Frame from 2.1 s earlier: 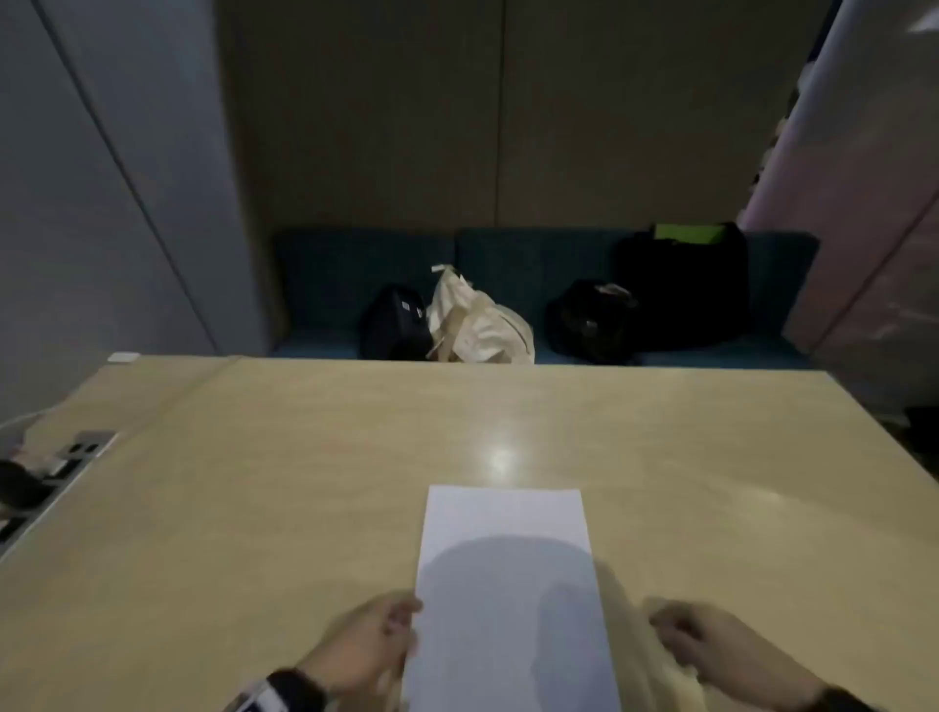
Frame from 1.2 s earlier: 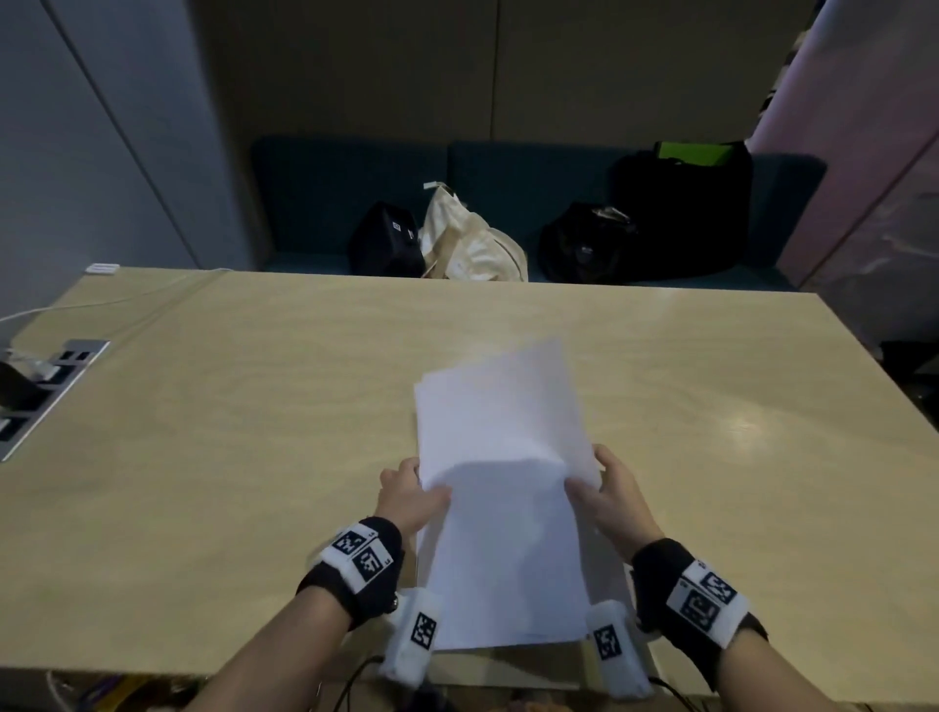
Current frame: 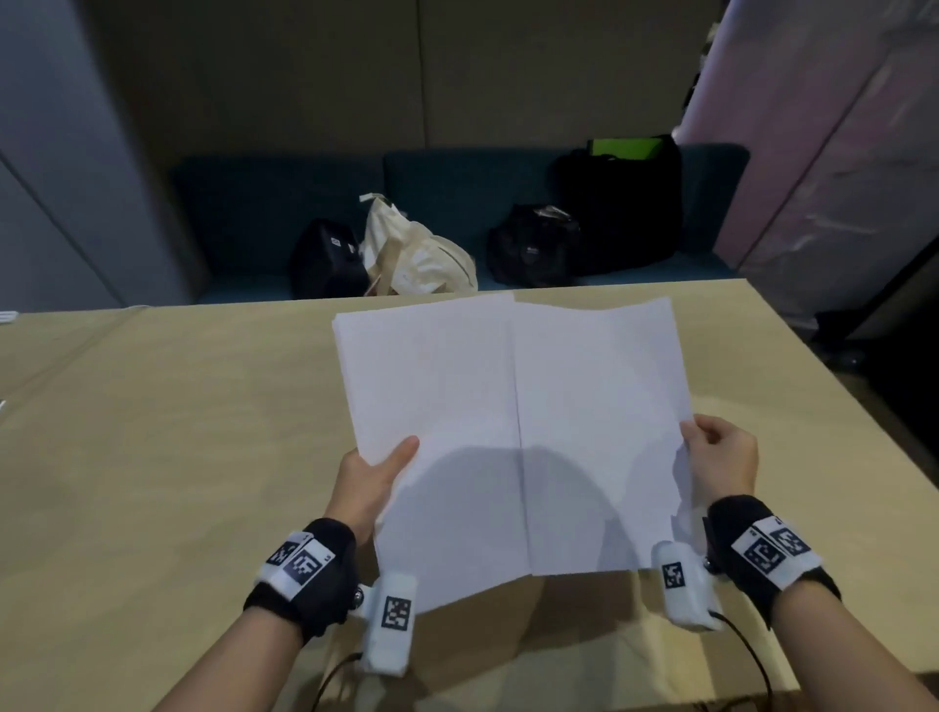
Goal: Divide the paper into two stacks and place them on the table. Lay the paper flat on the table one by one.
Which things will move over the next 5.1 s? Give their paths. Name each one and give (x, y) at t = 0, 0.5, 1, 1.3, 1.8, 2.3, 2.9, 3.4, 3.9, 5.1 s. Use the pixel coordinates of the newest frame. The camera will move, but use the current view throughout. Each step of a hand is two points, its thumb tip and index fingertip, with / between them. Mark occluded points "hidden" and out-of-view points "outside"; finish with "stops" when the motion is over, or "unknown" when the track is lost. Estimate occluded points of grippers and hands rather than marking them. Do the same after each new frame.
stack of white paper: (437, 448) (528, 460) (571, 479) (578, 459) (573, 438) (579, 415) (587, 413) (593, 410) (596, 382) (493, 407)
white paper sheet: (605, 437) (737, 469) (732, 453) (730, 395) (728, 351) (725, 337) (731, 339) (736, 339) stops
left hand: (414, 438)/(411, 433) (486, 469)/(476, 461) (537, 481)/(523, 474) (548, 461)/(531, 454) (546, 434)/(529, 428) (554, 410)/(540, 403) (561, 409)/(546, 404) (566, 403)/(552, 396) (570, 378)/(555, 376) (465, 404)/(449, 410)
right hand: (685, 422)/(682, 421) (844, 460)/(836, 457) (715, 515)/(721, 479) (704, 448)/(717, 433) (721, 398)/(734, 392) (718, 383)/(733, 380) (722, 386)/(737, 373) (730, 377)/(742, 367) (665, 382)/(680, 376) (669, 345)/(671, 338)

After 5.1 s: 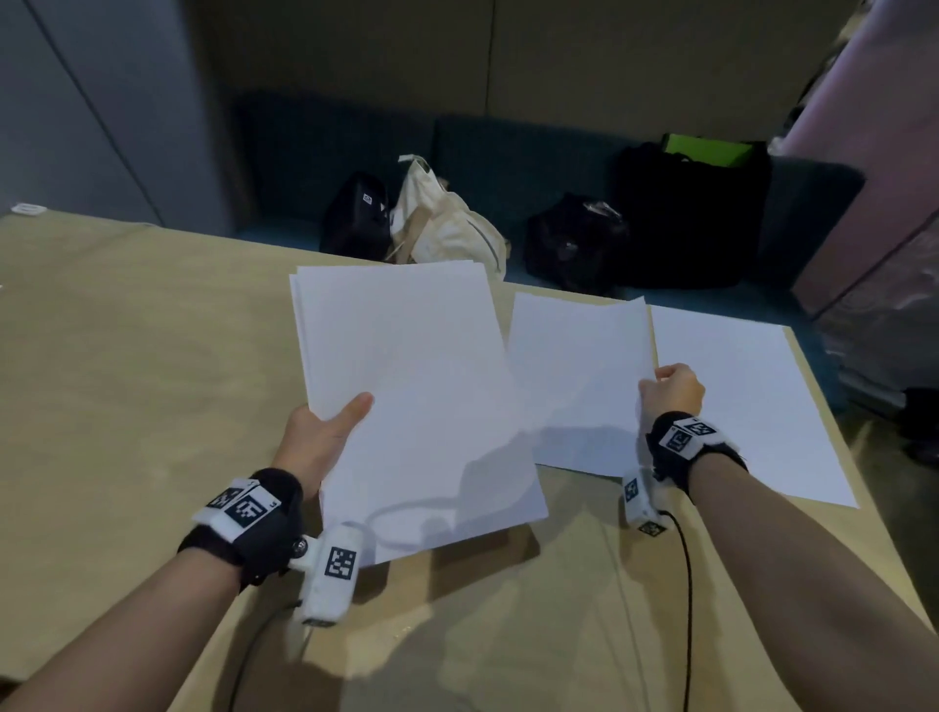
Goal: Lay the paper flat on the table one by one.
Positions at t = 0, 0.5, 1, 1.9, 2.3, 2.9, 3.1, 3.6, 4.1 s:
stack of white paper: (412, 404) (425, 421) (428, 432) (448, 434) (459, 458) (453, 508) (475, 510) (509, 527) (541, 536)
white paper sheet: hidden hidden hidden hidden (479, 451) (588, 511) (685, 559) (781, 625) (782, 640)
left hand: (369, 393)/(361, 395) (382, 411)/(376, 407) (381, 421)/(377, 418) (404, 420)/(400, 422) (415, 443)/(411, 437) (437, 490)/(435, 481) (431, 491)/(428, 480) (462, 504)/(455, 494) (494, 510)/(487, 498)
right hand: (652, 384)/(659, 376) (546, 436)/(563, 410) (557, 427)/(572, 397) (542, 418)/(561, 396) (561, 448)/(580, 447) (694, 502)/(690, 499) (801, 573)/(790, 559) (936, 683)/(919, 664) (751, 631)/(776, 587)

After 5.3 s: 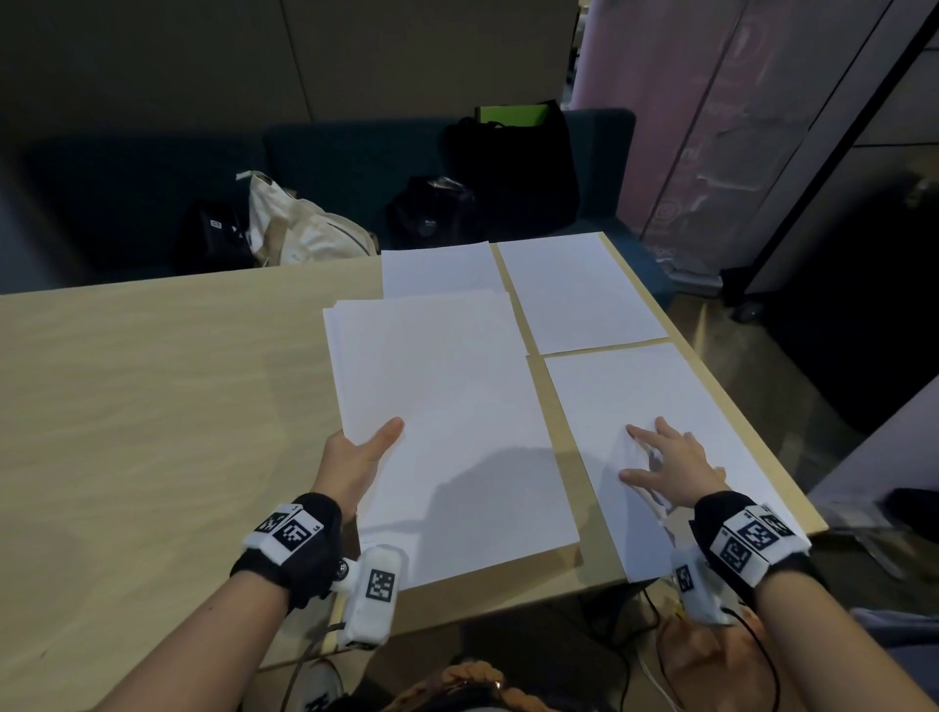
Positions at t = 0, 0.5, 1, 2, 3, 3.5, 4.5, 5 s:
stack of white paper: (445, 430) (443, 431) (434, 422) (252, 396) (213, 411) (241, 422) (217, 402) (165, 376)
white paper sheet: (657, 448) (658, 447) (680, 434) stops
white paper sheet: hidden hidden hidden (499, 481) (494, 479) (498, 477) (511, 465) (511, 465)
left hand: (401, 419)/(395, 421) (398, 418)/(391, 424) (391, 415)/(385, 416) (206, 404)/(209, 418) (160, 425)/(170, 435) (189, 435)/(196, 440) (163, 416)/(172, 414) (113, 388)/(119, 385)
right hand: (617, 470)/(629, 423) (619, 468)/(632, 424) (522, 422)/(534, 410) (552, 463)/(548, 455) (429, 500)/(434, 452) (433, 499)/(440, 449) (325, 408)/(327, 398) (278, 367)/(291, 363)

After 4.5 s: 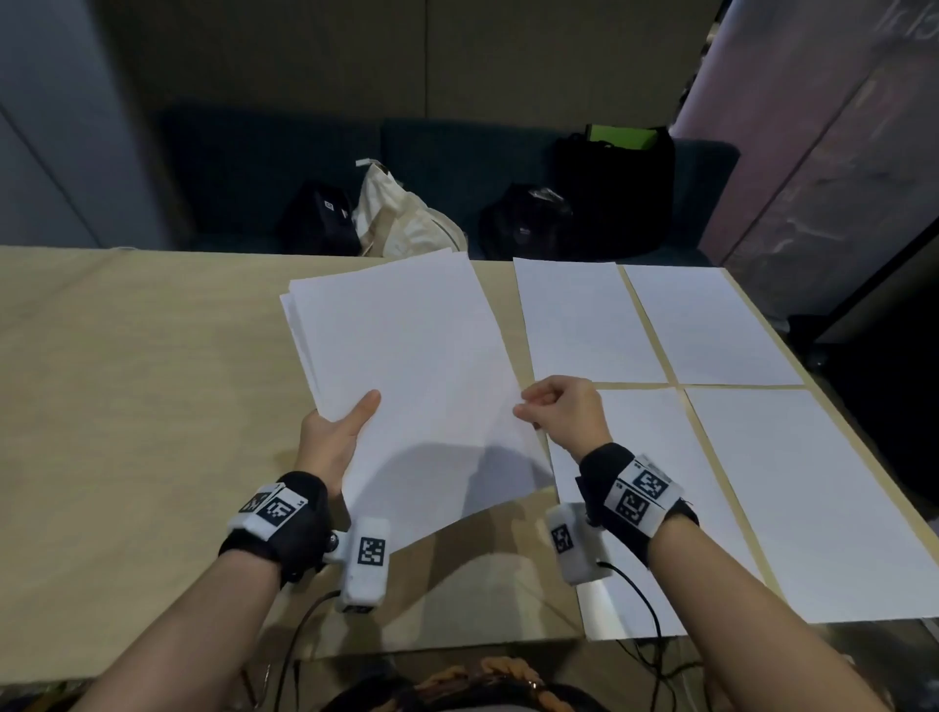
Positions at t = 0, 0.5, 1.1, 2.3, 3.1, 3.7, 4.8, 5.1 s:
stack of white paper: (415, 388) (369, 357) (286, 365) (274, 369) (299, 368) (303, 370) (239, 386) (218, 407)
white paper sheet: hidden (391, 352) (408, 308) (434, 312) (451, 311) (454, 312) (447, 312) (447, 312)
white paper sheet: hidden hidden hidden hidden hidden hidden (255, 390) (349, 426)
left hand: (376, 395)/(369, 392) (330, 361)/(325, 359) (265, 358)/(267, 365) (232, 360)/(238, 381) (257, 367)/(260, 375) (259, 368)/(264, 375) (209, 382)/(211, 390) (208, 397)/(210, 408)
right hand: (515, 409)/(522, 400) (470, 362)/(479, 360) (478, 316)/(473, 330) (421, 366)/(421, 347) (431, 368)/(433, 348) (432, 367)/(435, 352) (383, 366)/(375, 374) (460, 410)/(453, 416)

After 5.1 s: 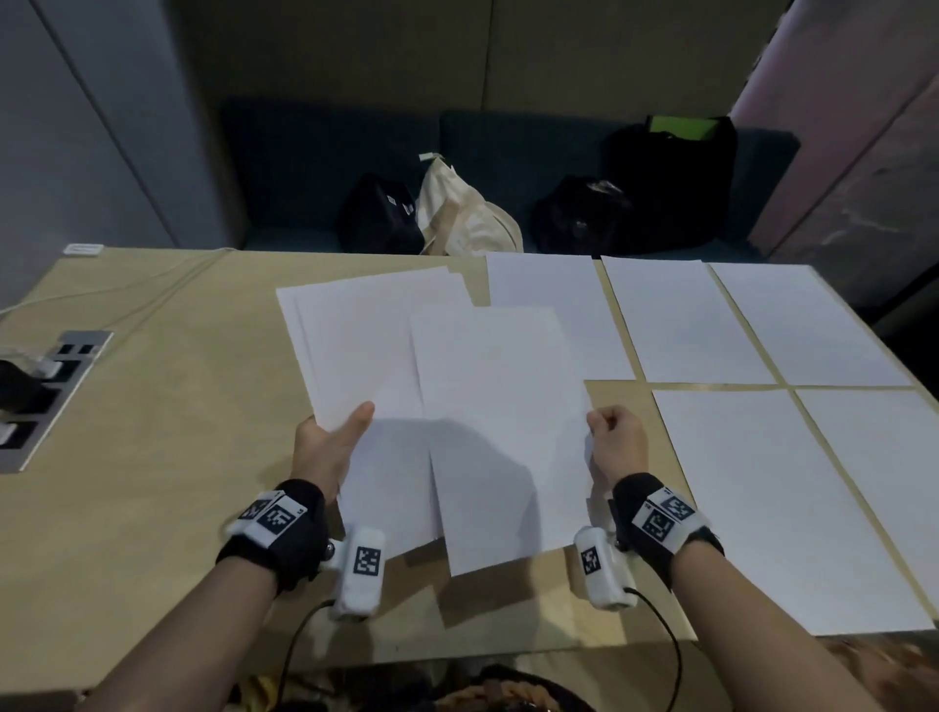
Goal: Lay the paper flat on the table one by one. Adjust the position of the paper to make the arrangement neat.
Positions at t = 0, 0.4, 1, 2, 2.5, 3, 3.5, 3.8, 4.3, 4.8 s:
stack of white paper: (374, 411) (384, 410) (361, 418) (349, 430) (359, 428) (357, 418) (334, 421) (272, 403) (204, 408) (198, 417)
white paper sheet: (505, 430) (557, 481) (586, 495) (601, 507) stops
white paper sheet: hidden hidden hidden hidden hidden hidden (361, 420) (376, 426) (401, 481) (392, 487)
left hand: (370, 402)/(362, 411) (356, 416)/(347, 419) (333, 424)/(320, 425) (315, 439)/(302, 438) (325, 437)/(313, 435) (312, 429)/(302, 425) (289, 422)/(283, 413) (261, 428)/(255, 419) (193, 435)/(188, 428) (189, 443)/(182, 436)
right hand: (596, 413)/(591, 419) (653, 474)/(642, 472) (674, 502)/(692, 502) (553, 519)/(561, 482) (550, 511)/(566, 460) (465, 452)/(486, 446) (477, 413)/(480, 420) (494, 419)/(495, 430) (495, 444)/(493, 471) (481, 481)/(476, 484)

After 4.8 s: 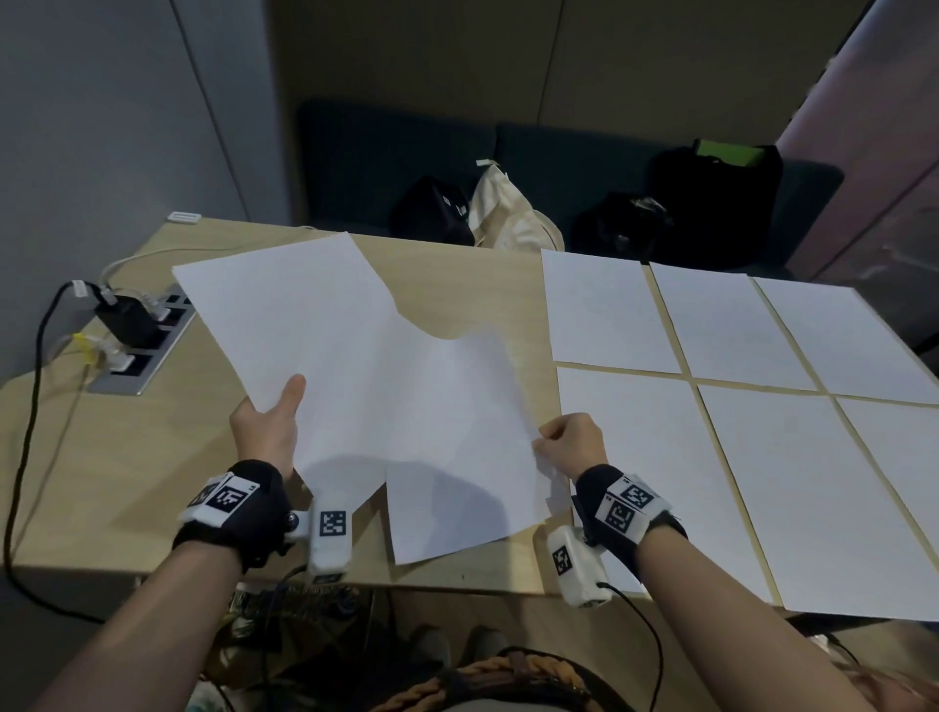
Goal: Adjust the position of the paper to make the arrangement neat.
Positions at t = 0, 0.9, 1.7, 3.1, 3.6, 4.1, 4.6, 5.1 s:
stack of white paper: (305, 355) (403, 376) (402, 388) (297, 327) (307, 330) (318, 332) stops
white paper sheet: (459, 440) (440, 379) (442, 362) (476, 467) stops
left hand: (299, 375)/(288, 372) (359, 380)/(352, 373) (363, 371)/(362, 368) (265, 358)/(246, 355) (273, 360)/(253, 358) (283, 362)/(264, 358) (284, 363)/(266, 355) (288, 360)/(271, 353)
right hand: (540, 442)/(537, 444) (543, 381)/(544, 367) (543, 368)/(541, 370) (557, 466)/(548, 458) (487, 509)/(484, 455) (488, 515)/(490, 455) stops

